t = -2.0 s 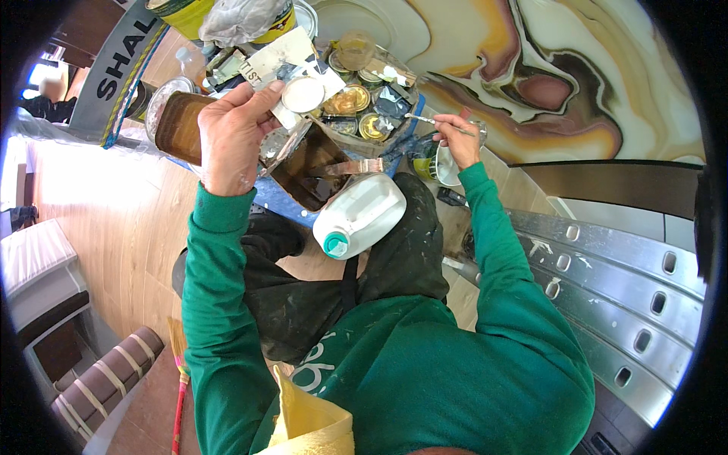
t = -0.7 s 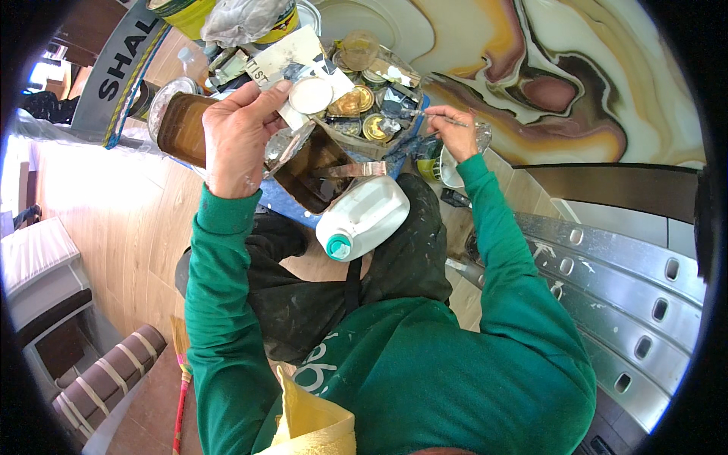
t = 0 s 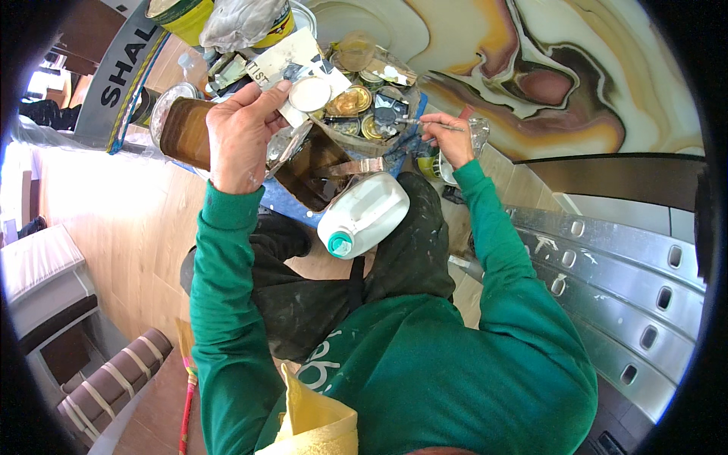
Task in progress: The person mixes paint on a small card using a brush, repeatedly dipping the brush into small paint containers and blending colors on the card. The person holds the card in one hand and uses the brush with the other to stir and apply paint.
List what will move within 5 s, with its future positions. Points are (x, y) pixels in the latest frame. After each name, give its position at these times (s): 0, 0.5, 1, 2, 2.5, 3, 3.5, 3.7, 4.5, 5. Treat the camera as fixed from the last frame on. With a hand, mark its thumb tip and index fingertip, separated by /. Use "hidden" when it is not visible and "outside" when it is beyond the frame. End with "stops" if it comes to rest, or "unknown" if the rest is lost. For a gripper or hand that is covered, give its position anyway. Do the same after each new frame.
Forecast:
paint-smeared card with a small round white lid: (298, 75) (306, 78) (311, 85) (297, 92) (285, 90) (301, 78) (304, 72) (310, 72) (316, 77) (316, 78)
thin gray paintbrush: (435, 125) (528, 173) (457, 180) hidden hidden hidden (440, 72) (424, 77) (404, 94) (412, 97)
left hand: (281, 85)/(286, 81) (288, 85)/(291, 78) (293, 97)/(296, 96) (284, 97)/(291, 98) (274, 93)/(279, 102) (287, 87)/(281, 106) (294, 79)/(298, 77) (299, 83)/(303, 78) (306, 84)/(309, 76) (308, 84)/(309, 78)
right hand: (428, 125)/(422, 120) (532, 141)/(512, 150) (444, 157)/(442, 163) (438, 149)/(441, 152) (436, 146)/(439, 150) (505, 91)/(475, 97) (459, 63)/(430, 63) (410, 73)/(389, 66) (382, 94)/(374, 82) (389, 93)/(386, 89)

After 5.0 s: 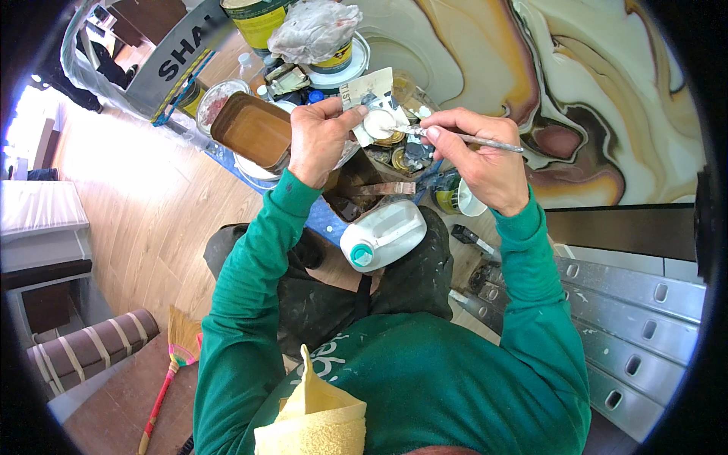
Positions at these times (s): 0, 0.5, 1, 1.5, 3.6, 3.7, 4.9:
paint-smeared card with a small round white lid: (372, 106) (378, 112) (375, 107) (375, 107) (327, 109) (326, 109) (333, 111)
thin gray paintbrush: (452, 136) (455, 130) (453, 121) (446, 124) (456, 158) (456, 158) (463, 157)
left hand: (365, 110)/(366, 104) (368, 117)/(369, 110) (369, 108)/(370, 106) (364, 112)/(363, 109) (312, 112)/(312, 114) (312, 112)/(312, 114) (318, 113)/(318, 120)
right hand: (435, 130)/(432, 127) (441, 120)/(431, 127) (468, 108)/(451, 117) (449, 111)/(436, 122) (463, 157)/(459, 157) stops

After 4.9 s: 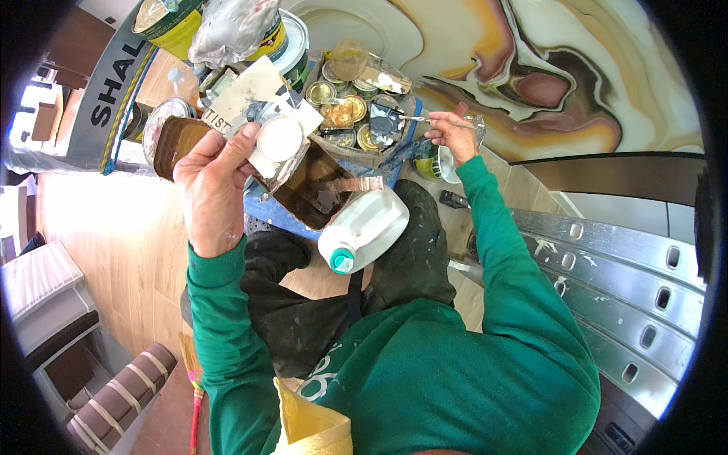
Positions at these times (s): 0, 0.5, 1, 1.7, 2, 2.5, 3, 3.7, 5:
paint-smeared card with a small round white lid: (263, 116) (269, 116) (279, 116) (291, 114) (285, 114) (288, 115) (288, 113) (257, 130) (434, 105)
thin gray paintbrush: (437, 122) (473, 137) (452, 190) hidden hidden hidden hidden hidden (506, 237)
left hand: (246, 124)/(249, 132) (254, 127)/(255, 123) (259, 128)/(263, 122) (279, 125)/(279, 137) (274, 122)/(281, 123) (278, 124)/(281, 118) (278, 122)/(282, 122) (250, 137)/(249, 119) (430, 105)/(428, 102)
right hand: (436, 122)/(430, 116) (481, 123)/(468, 128) (437, 160)/(439, 165) (438, 134)/(441, 135) (434, 131)/(437, 133) (438, 134)/(441, 135) (443, 142)/(446, 143) (441, 156)/(445, 154) (511, 206)/(505, 203)

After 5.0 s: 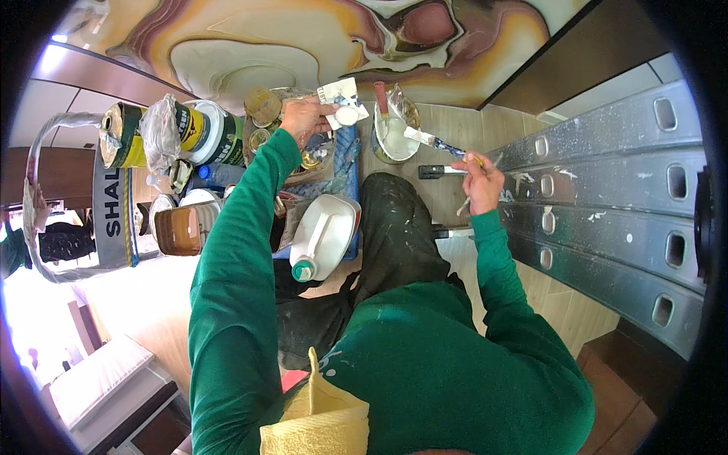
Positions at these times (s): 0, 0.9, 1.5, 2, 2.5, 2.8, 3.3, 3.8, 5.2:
paint-smeared card with a small round white lid: (341, 104) (370, 88) (350, 83) (348, 85) (347, 88) (347, 87) (338, 88) (335, 88) (325, 93)
thin gray paintbrush: (479, 188) (491, 160) (496, 148) (505, 158) (505, 149) (508, 146) (510, 143) (515, 147) (527, 185)
flat paintbrush with a blue and yellow handle: (441, 144) (433, 106) (425, 98) (436, 101) (430, 106) (429, 104) (424, 105) (430, 108) (424, 120)
left hand: (336, 106)/(336, 103) (365, 91)/(366, 88) (343, 85)/(347, 83) (343, 89)/(346, 86) (342, 93)/(346, 87) (339, 92)/(346, 86) (330, 95)/(340, 89) (326, 97)/(335, 89) (320, 103)/(326, 92)
right hand: (468, 154)/(463, 154) (488, 121)/(474, 119) (485, 113)/(470, 105) (497, 121)/(485, 107) (485, 128)/(477, 113) (483, 127)/(477, 113) (483, 127)/(476, 111) (496, 128)/(484, 113) (498, 153)/(487, 145)

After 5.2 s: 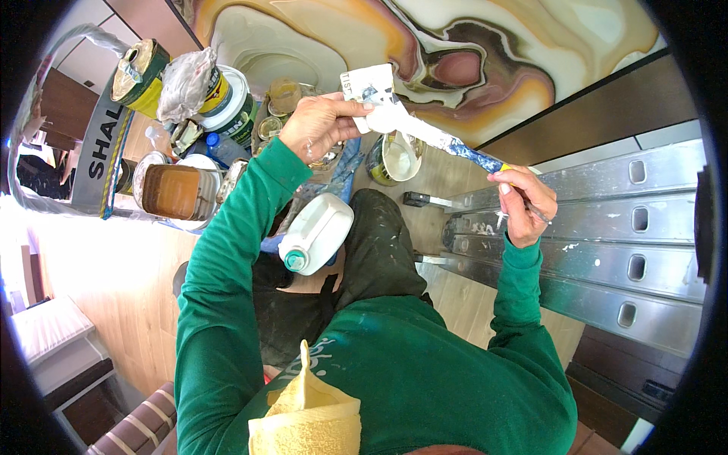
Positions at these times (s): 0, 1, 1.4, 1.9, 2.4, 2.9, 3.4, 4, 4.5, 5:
paint-smeared card with a small round white lid: (371, 98) (291, 113) (268, 121) (239, 141) (240, 143) (250, 146) stops
thin gray paintbrush: (524, 210) (461, 153) (432, 131) (329, 159) (320, 153) (325, 140) (336, 128) (312, 145) (304, 144) (310, 141)
flat paintbrush with a blue and yellow handle: (450, 144) (410, 161) (391, 163) hidden hidden hidden hidden hidden hidden hidden
left hand: (367, 104)/(369, 97) (280, 126)/(284, 117) (262, 132)/(265, 123) (233, 150)/(237, 139) (218, 146)/(235, 141) (228, 148)/(247, 144) (235, 158)/(245, 150) stops
right hand: (505, 182)/(499, 174) (414, 168)/(415, 156) (460, 86)/(410, 99) (286, 159)/(284, 155) (272, 163)/(275, 150) (280, 149)/(288, 141) (384, 40)/(319, 105) (287, 146)/(288, 145) (286, 147)/(286, 145) (285, 152)/(285, 147)

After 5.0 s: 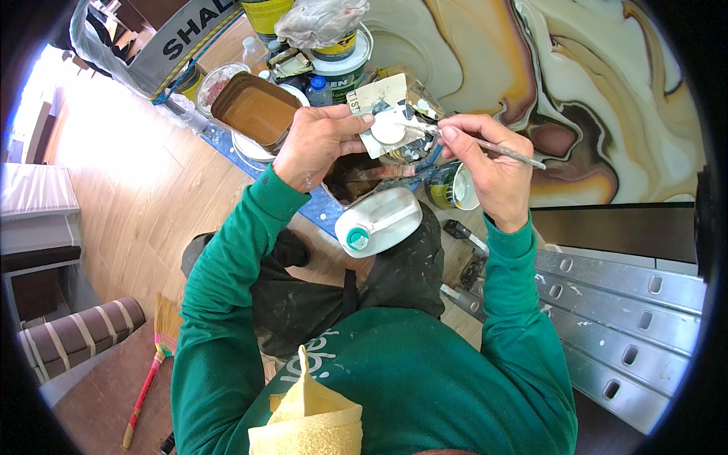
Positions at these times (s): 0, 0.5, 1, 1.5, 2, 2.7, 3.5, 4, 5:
thin gray paintbrush: (469, 141) (468, 145) (465, 151) (460, 158) (457, 158) (458, 156) (475, 154) (462, 137) (457, 146)
left hand: (369, 115)/(377, 114) (369, 116)/(375, 118) (368, 117)/(372, 120) (371, 120)/(375, 126) (371, 123)/(374, 126) (368, 127)/(370, 131) (365, 116)/(370, 122) (365, 114)/(369, 117) (370, 124)/(372, 128)

